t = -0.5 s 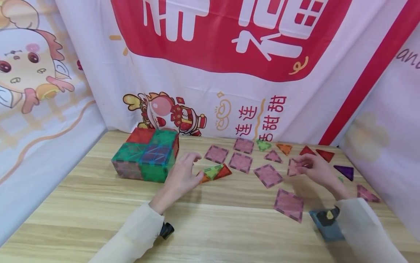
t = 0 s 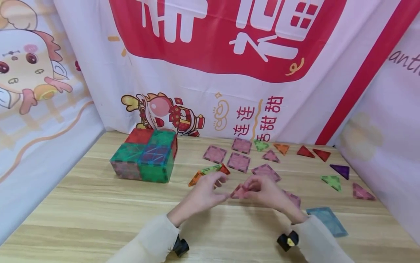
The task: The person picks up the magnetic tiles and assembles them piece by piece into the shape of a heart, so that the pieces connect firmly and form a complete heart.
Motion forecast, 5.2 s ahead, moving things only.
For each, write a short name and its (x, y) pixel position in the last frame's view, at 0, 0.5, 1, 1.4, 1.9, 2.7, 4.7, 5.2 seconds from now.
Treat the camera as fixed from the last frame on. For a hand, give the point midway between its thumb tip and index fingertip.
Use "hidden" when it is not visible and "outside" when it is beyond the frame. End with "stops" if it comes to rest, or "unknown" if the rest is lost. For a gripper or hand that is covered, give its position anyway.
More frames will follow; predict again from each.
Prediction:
pink triangular magnetic tile: (240, 193) (222, 201) (224, 204) (224, 203) (224, 204) (220, 200) stops
lime green triangular magnetic tile: (333, 182) (333, 182) (333, 182) (333, 182) (332, 181) (265, 184) (230, 194) (229, 196)
pink triangular magnetic tile: (362, 192) (362, 192) (362, 192) (362, 192) (362, 192) (362, 192) (358, 191) (353, 185)
left hand: (226, 187) (220, 201) (220, 202) (220, 201) (220, 202) (216, 197) stops
right hand: (241, 192) (224, 203) (286, 173) (322, 174) (326, 180) (261, 181) (352, 190) (345, 180)

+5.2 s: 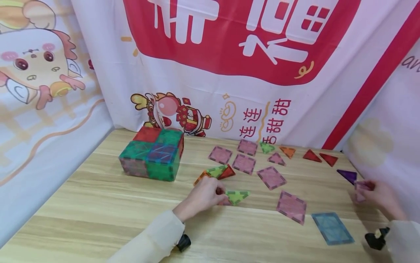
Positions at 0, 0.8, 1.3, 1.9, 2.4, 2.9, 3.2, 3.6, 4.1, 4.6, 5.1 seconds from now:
pink triangular magnetic tile: (224, 201) (224, 201) (223, 201) (212, 202) (174, 205) (133, 208) (118, 207) (115, 206) (115, 202) stops
lime green triangular magnetic tile: (236, 196) (236, 196) (236, 197) (224, 197) (187, 200) (147, 203) (132, 200) (129, 199) (128, 197) stops
pink triangular magnetic tile: (361, 191) (283, 184) (249, 201) (238, 201) (203, 202) (165, 204) (150, 201) (148, 201) stops
left hand: (224, 196) (224, 196) (224, 197) (211, 197) (174, 203) (136, 205) (119, 202) (115, 202) (115, 200) (118, 198) (120, 195)
right hand: (353, 186) (276, 185) (247, 198) (252, 196) (287, 185) (341, 174) (343, 176) (347, 180) (346, 181) unknown

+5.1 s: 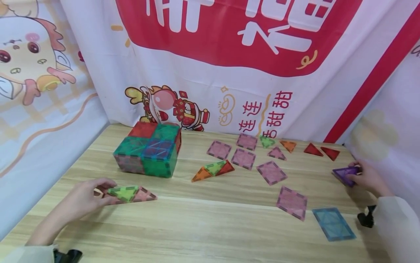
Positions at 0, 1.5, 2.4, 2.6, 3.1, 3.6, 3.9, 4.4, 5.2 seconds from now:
purple triangular magnetic tile: (346, 175) (238, 196) (228, 202) (226, 203) stops
pink triangular magnetic tile: (276, 153) (276, 153) (276, 153) (276, 153) (274, 153) (279, 155) (274, 163) (243, 196) (235, 200)
left hand: (115, 193) (222, 188) (221, 201) (219, 202) (217, 202) (217, 202) (217, 202) (217, 202) (223, 199)
right hand: (343, 171) (239, 193) (243, 186) (265, 160) (270, 154) (276, 153) (272, 160) (243, 194) (236, 201)

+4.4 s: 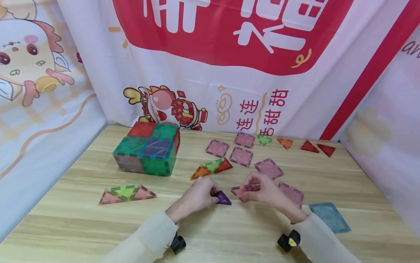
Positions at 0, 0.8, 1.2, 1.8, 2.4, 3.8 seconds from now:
pink triangular magnetic tile: (241, 192) (233, 196) stops
lime green triangular magnetic tile: (264, 140) (264, 140) (264, 140) (264, 139) (268, 141) (246, 200)
left hand: (215, 199) (222, 195) stops
right hand: (241, 190) (235, 197) (246, 184) (263, 139) (264, 144) (243, 199)

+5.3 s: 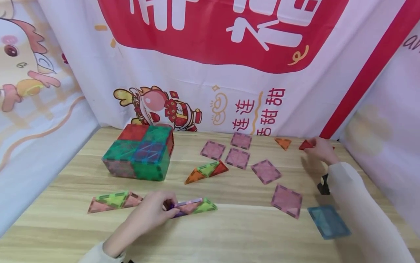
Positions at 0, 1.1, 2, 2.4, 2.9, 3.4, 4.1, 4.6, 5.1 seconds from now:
purple triangular magnetic tile: (175, 211) (97, 229) (85, 235) stops
pink triangular magnetic tile: (188, 207) (112, 223) (107, 225) stops
lime green triangular magnetic tile: (205, 206) (133, 222) stops
red triangular magnetic tile: (306, 145) (304, 146) (301, 154) (295, 155) (262, 171) (224, 202) (215, 210) stops
left hand: (175, 210) (97, 227) (93, 213) (128, 197) (192, 190) (218, 199) (208, 211) stops
right hand: (302, 147) (303, 150) (296, 155) (290, 155) (260, 169) (225, 202) (226, 198) (271, 145) (280, 146)

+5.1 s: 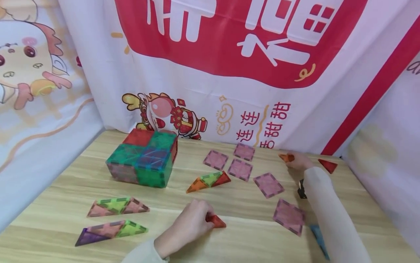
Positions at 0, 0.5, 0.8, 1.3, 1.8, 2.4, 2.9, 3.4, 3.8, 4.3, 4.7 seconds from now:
orange triangular magnetic tile: (286, 158) (295, 162) (291, 161) (264, 190) (230, 219) stops
left hand: (211, 225) (210, 224) (211, 223) (209, 223) (210, 223) (218, 219) stops
right hand: (283, 160) (293, 159) (288, 158) (258, 186) (227, 215) (224, 218) (276, 178) unknown

